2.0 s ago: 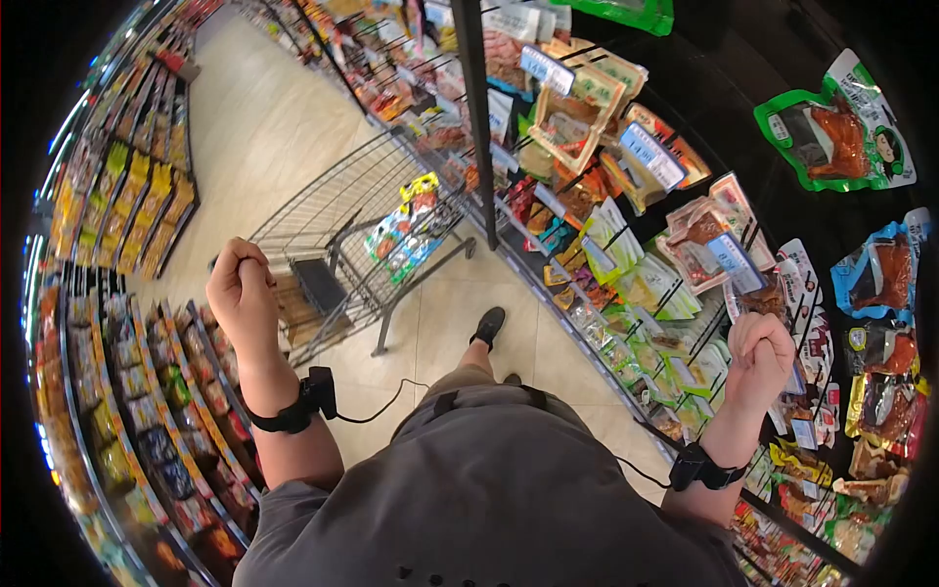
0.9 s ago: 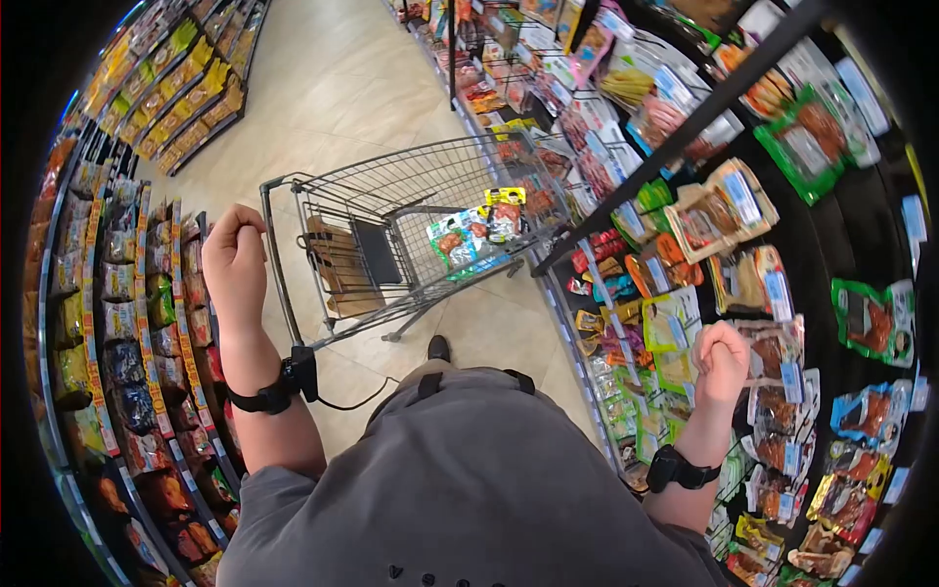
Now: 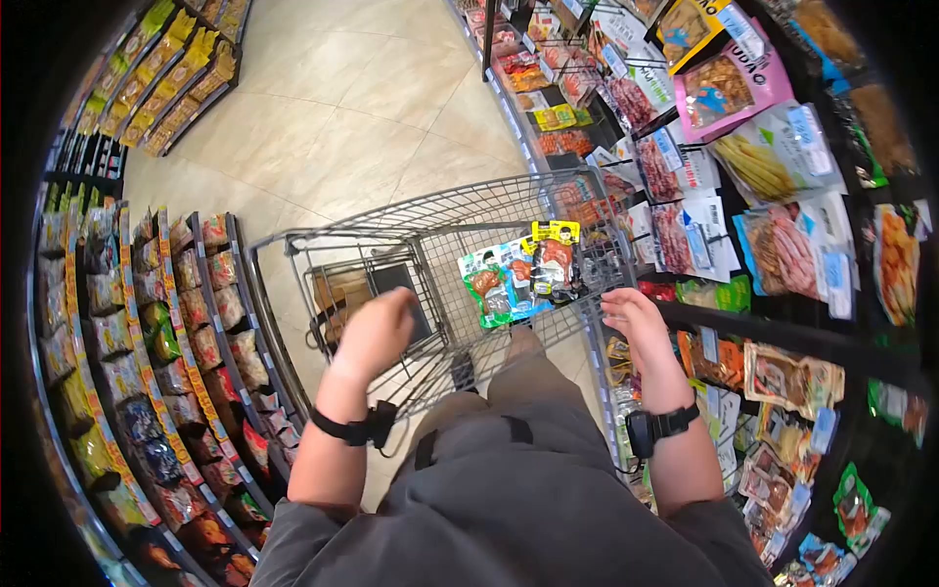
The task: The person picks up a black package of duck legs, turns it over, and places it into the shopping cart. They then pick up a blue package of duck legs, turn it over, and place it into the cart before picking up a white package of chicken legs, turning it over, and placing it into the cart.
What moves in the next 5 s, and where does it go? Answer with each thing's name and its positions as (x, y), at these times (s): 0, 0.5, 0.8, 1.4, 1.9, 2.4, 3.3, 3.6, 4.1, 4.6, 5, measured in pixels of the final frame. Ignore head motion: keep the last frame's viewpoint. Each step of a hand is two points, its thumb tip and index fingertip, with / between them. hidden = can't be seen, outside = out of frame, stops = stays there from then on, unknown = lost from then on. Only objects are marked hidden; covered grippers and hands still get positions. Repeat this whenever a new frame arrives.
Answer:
yellow and black duck leg package: (556, 258) (556, 258) (552, 260) (527, 252) (392, 339) (326, 466) outside outside outside outside outside
left hand: (406, 313)/(410, 303) (504, 273)/(506, 271) (529, 263)/(527, 260) (508, 267)/(511, 257) (378, 359)/(387, 350) (325, 468)/(332, 448) (614, 586)/(618, 575) outside outside outside outside
right hand: (621, 305)/(611, 296) (580, 276)/(581, 278) (568, 263)/(574, 268) (549, 251)/(541, 257) (417, 323)/(414, 302) (358, 461)/(360, 423) outside/(652, 580) outside outside outside outside

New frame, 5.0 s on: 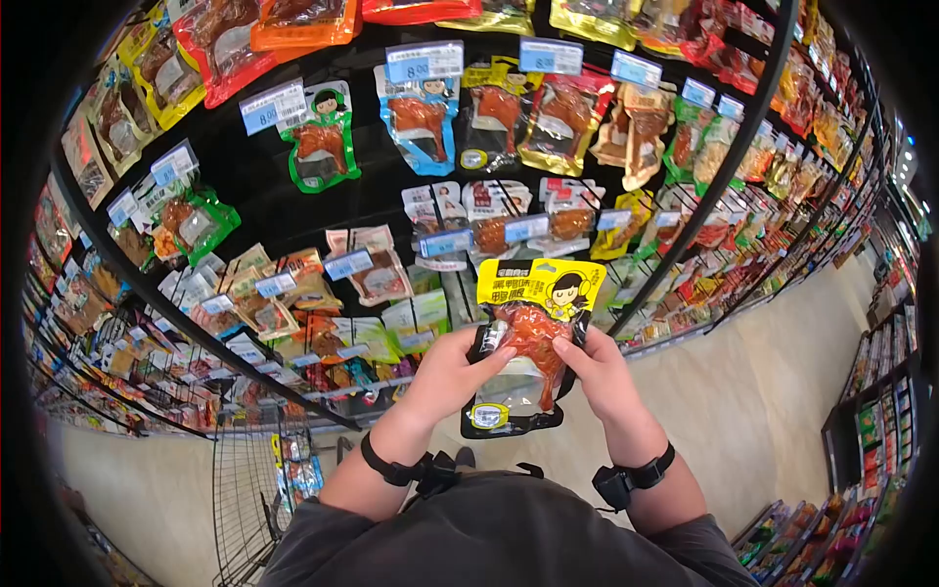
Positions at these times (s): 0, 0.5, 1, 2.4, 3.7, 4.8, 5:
yellow and black duck leg package: (530, 345) (494, 192) (501, 123) (508, 107) (447, 146) stops
left hand: (512, 354)/(508, 348) (467, 233)/(471, 181) (483, 169)/(484, 125) (491, 139)/(473, 103) (214, 566)/(208, 553) outside outside
right hand: (558, 341)/(548, 334) (545, 211)/(534, 201) (568, 136)/(555, 136) (535, 119)/(532, 122) (351, 290)/(357, 302) (204, 488)/(210, 491) (209, 463)/(213, 465)

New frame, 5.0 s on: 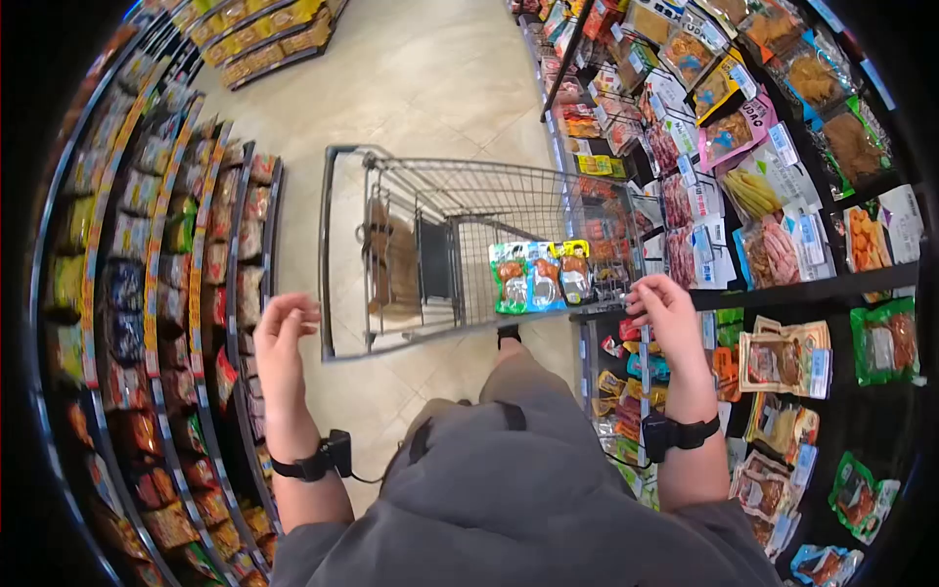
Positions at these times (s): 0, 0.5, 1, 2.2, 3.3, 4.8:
yellow and black duck leg package: (575, 271) (575, 271) (572, 268) (491, 215) (456, 327) outside
left hand: (295, 310)/(305, 299) (527, 235)/(531, 237) (560, 268)/(561, 268) (477, 210)/(469, 220) (415, 336)/(433, 326) outside
right hand: (642, 287)/(634, 289) (607, 242)/(600, 246) (583, 272)/(591, 270) (510, 200)/(505, 199) (494, 354)/(510, 305) outside

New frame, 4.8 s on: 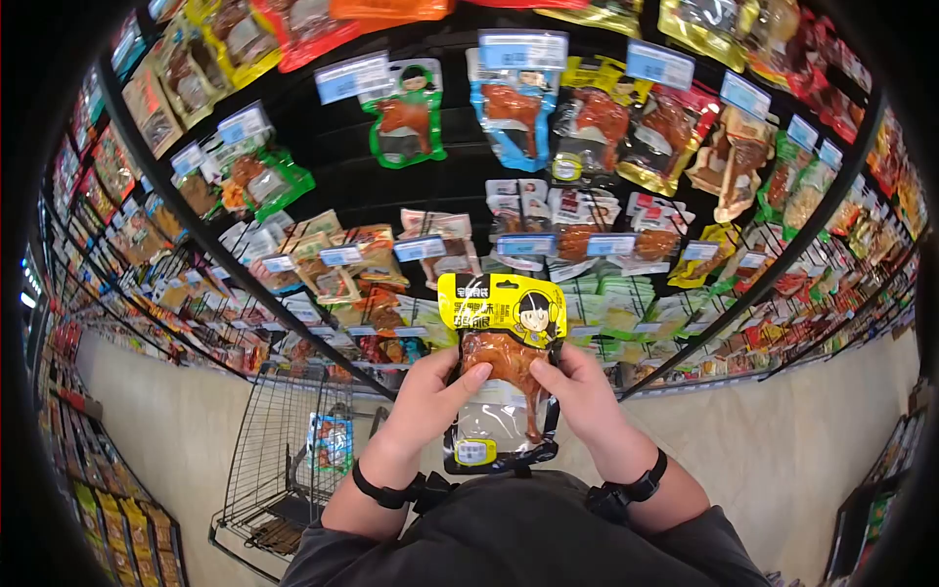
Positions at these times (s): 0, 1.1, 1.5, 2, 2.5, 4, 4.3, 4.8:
yellow and black duck leg package: (502, 370) (610, 301) (624, 159) (638, 134) (630, 142) (596, 124) stops
left hand: (488, 368)/(490, 355) (600, 297)/(580, 298) (580, 174)/(582, 128) (574, 158)/(578, 114) (580, 162)/(593, 118) (507, 248)/(512, 234) (378, 361)/(379, 343) (230, 574)/(225, 563)
right hand: (530, 367)/(525, 352) (637, 308)/(627, 296) (652, 171)/(644, 157) (650, 154)/(646, 145) (658, 145)/(650, 137) (651, 168)/(651, 184) (626, 192)/(626, 207) (365, 347)/(379, 362)

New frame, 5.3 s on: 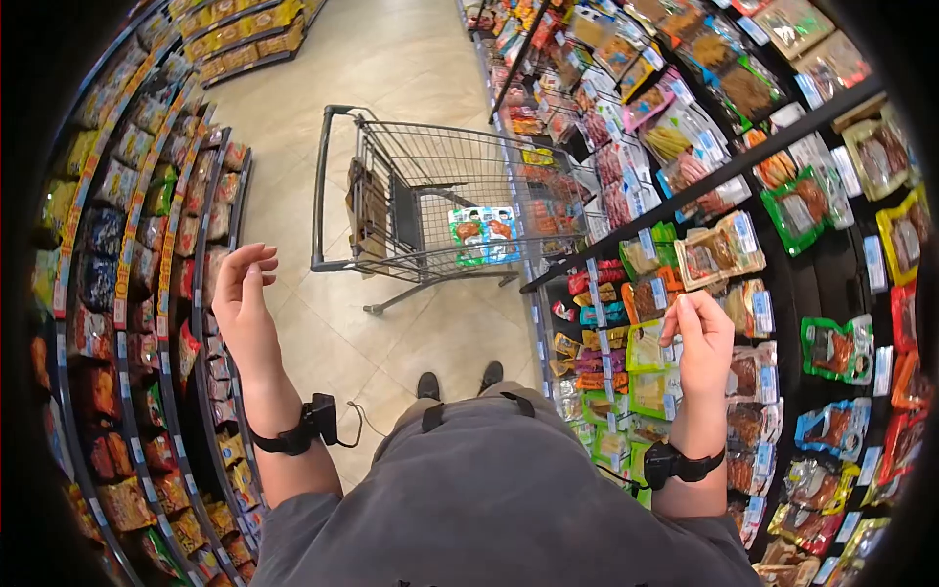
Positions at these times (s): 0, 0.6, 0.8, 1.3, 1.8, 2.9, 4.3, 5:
blue and white duck leg package: (499, 235) (499, 235) (499, 235) (499, 235) (497, 236) (463, 144) (590, 146) (760, 357)
left hand: (254, 266)/(261, 249) (277, 229)/(284, 219) (345, 172)/(350, 168) (475, 214)/(477, 218) (492, 234)/(489, 241) (461, 143)/(461, 148) (564, 140)/(572, 151) (759, 348)/(751, 358)
right hand: (682, 299)/(672, 316) (561, 182)/(559, 197) (550, 169)/(548, 178) (525, 214)/(523, 221) (510, 230)/(512, 240) (479, 147)/(470, 152) (611, 169)/(599, 160) (760, 386)/(755, 369)

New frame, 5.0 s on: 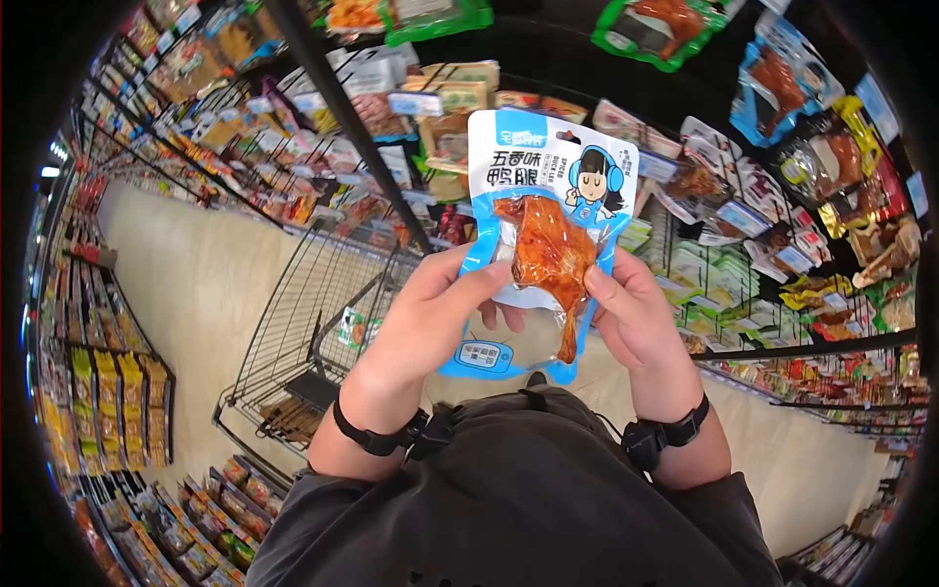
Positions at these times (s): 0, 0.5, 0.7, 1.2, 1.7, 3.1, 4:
blue and white duck leg package: (540, 245) (731, 250) (756, 253) (765, 242) (755, 227) (742, 237) (719, 265)
left hand: (505, 270)/(525, 273) (741, 285)/(735, 288) (762, 298)/(757, 296) (752, 287)/(757, 275) (746, 271)/(750, 247) (727, 259)/(727, 268) (712, 290)/(708, 289)
right hand: (590, 268)/(566, 244) (756, 273)/(713, 245) (781, 283)/(735, 251) (798, 285)/(754, 239) (790, 272)/(752, 223) (769, 272)/(740, 241) (735, 291)/(714, 271)

